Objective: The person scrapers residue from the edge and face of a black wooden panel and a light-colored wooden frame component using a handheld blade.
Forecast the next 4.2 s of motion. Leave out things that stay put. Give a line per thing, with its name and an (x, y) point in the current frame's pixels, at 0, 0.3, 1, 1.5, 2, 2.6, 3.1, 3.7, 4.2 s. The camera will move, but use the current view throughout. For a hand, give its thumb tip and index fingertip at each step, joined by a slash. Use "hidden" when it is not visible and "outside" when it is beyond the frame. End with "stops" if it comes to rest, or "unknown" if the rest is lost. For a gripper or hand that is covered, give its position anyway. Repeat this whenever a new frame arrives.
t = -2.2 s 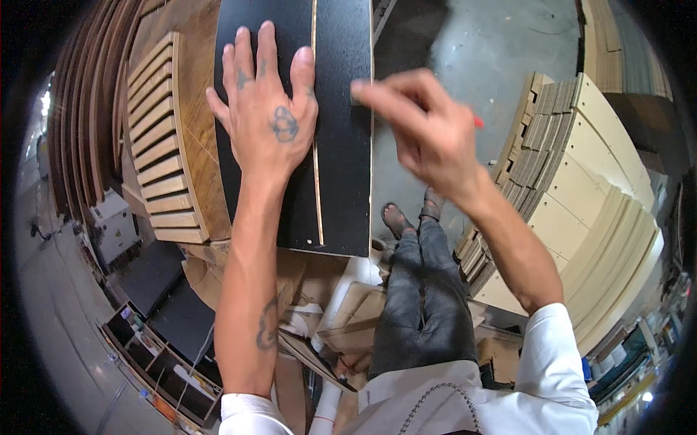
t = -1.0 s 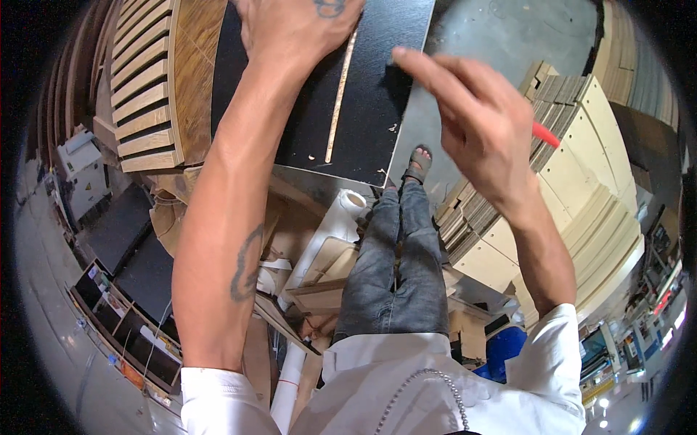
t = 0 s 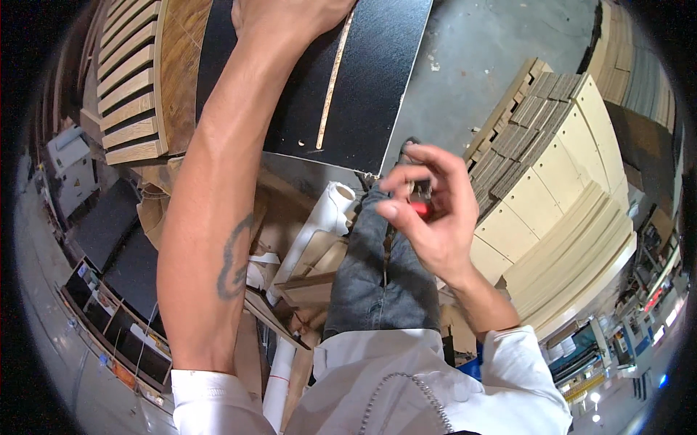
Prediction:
red utility knife: (420, 203) (399, 201) (437, 195) (446, 187) (452, 202) (442, 104) (422, 122) outside outside
black grooved wooden panel: (316, 33) (317, 29) (321, 20) outside outside outside outside outside outside
right hand: (382, 197)/(400, 161) (358, 186)/(374, 165) (382, 190)/(391, 165) (415, 177)/(425, 156) (448, 177)/(435, 174) (412, 101)/(394, 81) (385, 124)/(366, 107) outside outside

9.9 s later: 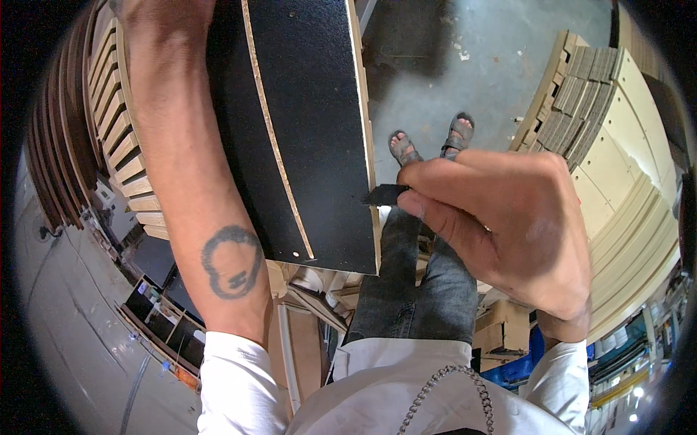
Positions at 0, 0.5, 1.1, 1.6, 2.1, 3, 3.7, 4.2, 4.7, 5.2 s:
red utility knife: (441, 203) (467, 194) (455, 99) (419, 240) (458, 230) (450, 266) (371, 269) (444, 48) (398, 32) (410, 135)
black grooved wooden panel: hidden hidden (255, 51) (236, 86) (262, 75) (240, 50) (231, 57) (244, 55) (252, 77) (247, 73)
right hand: (421, 204)/(421, 191) (423, 204)/(411, 177) (449, 27)/(421, 14) (358, 231)/(389, 206) (415, 181)/(409, 180) (444, 230)/(436, 220) (334, 264)/(320, 172) (436, 14)/outside (395, 35)/outside (375, 134)/(333, 111)

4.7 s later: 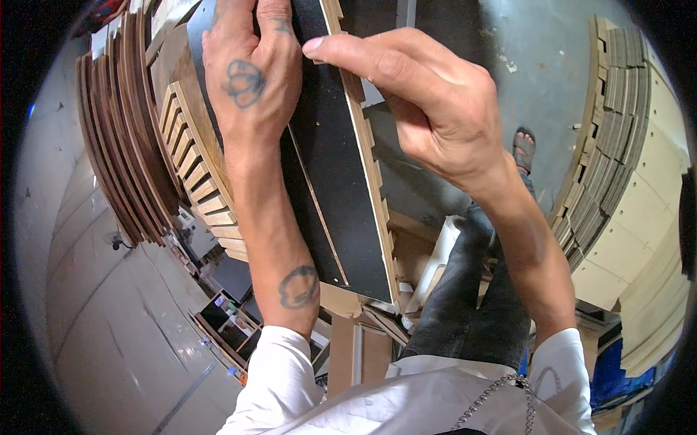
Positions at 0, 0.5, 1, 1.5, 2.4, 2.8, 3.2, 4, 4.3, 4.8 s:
red utility knife: (397, 92) (424, 181) (431, 222) (424, 206) outside outside (431, 18) outside (462, 45) outside
black grooved wooden panel: (300, 141) (296, 138) (287, 141) (288, 130) (288, 109) (289, 98) (284, 103) (295, 109) stops
right hand: (402, 90)/(323, 53) (402, 180)/(351, 175) (386, 251)/(347, 262) (386, 229)/(347, 239) outside outside (396, 32)/outside outside (395, 75)/(336, 53) outside

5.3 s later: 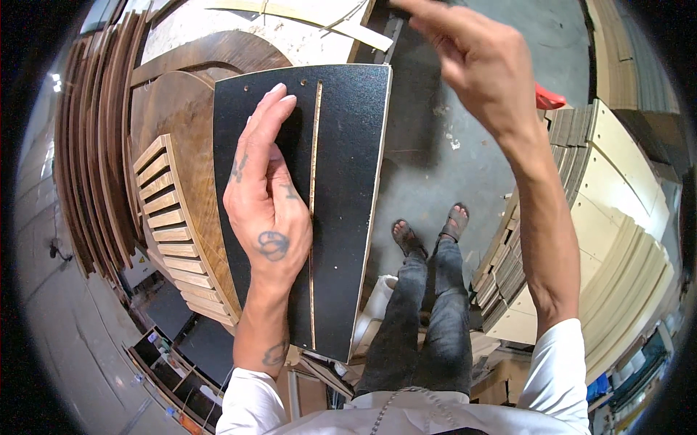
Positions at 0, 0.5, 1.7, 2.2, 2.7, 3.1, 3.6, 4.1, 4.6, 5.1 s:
red utility knife: (485, 65) (431, 208) (473, 163) (498, 122) (408, 365) (409, 316) (441, 299) (520, 74) (446, 253) (467, 278)
black grooved wooden panel: (300, 212) (300, 213) (307, 241) (308, 240) (316, 242) (308, 242) (305, 226) (301, 221) (292, 225) (277, 232)
left hand: (266, 164)/(288, 99) (267, 146)/(284, 95) (278, 135)/(282, 84) (276, 129)/(277, 85) (291, 126)/(293, 81) (288, 134)/(288, 91) (246, 131)/(258, 90) (359, 164)/(345, 102) (378, 169)/(382, 82) (381, 110)/(378, 106)
right hand: (426, 23)/outside (391, 211)/(353, 201) (437, 133)/(387, 120) (423, 66)/(378, 39) (374, 374)/(352, 364) (398, 291)/(389, 266) (371, 299)/(392, 300) (486, 19)/(489, 24) (440, 209)/(433, 213) (466, 238)/(453, 239)

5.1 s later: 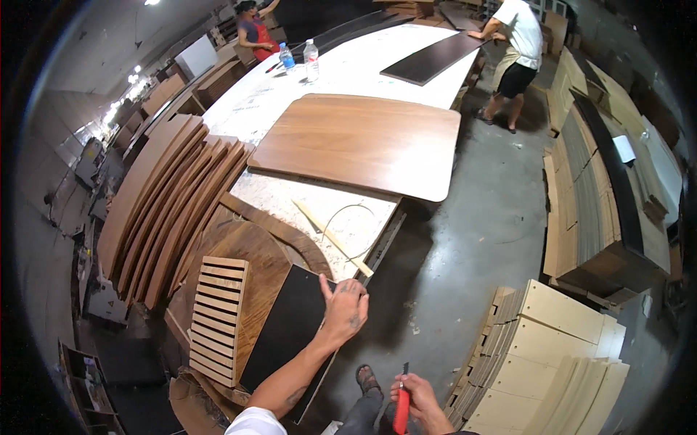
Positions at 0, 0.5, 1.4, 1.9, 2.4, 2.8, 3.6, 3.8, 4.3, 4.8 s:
red utility knife: (403, 402) (409, 390) (369, 321) (372, 312) stops
black grooved wooden panel: (296, 339) (305, 335) (329, 310) (334, 300) (334, 300) (332, 302) stops
left hand: (364, 297)/(363, 295) (363, 295)/(356, 281) (337, 291)/(339, 294) (341, 292)/(337, 297) (340, 292)/(337, 297) (331, 286)/(328, 289) stops
right hand: (403, 377)/(395, 377) (422, 362)/(414, 362) (363, 313)/(360, 302) (364, 309)/(361, 296) stops

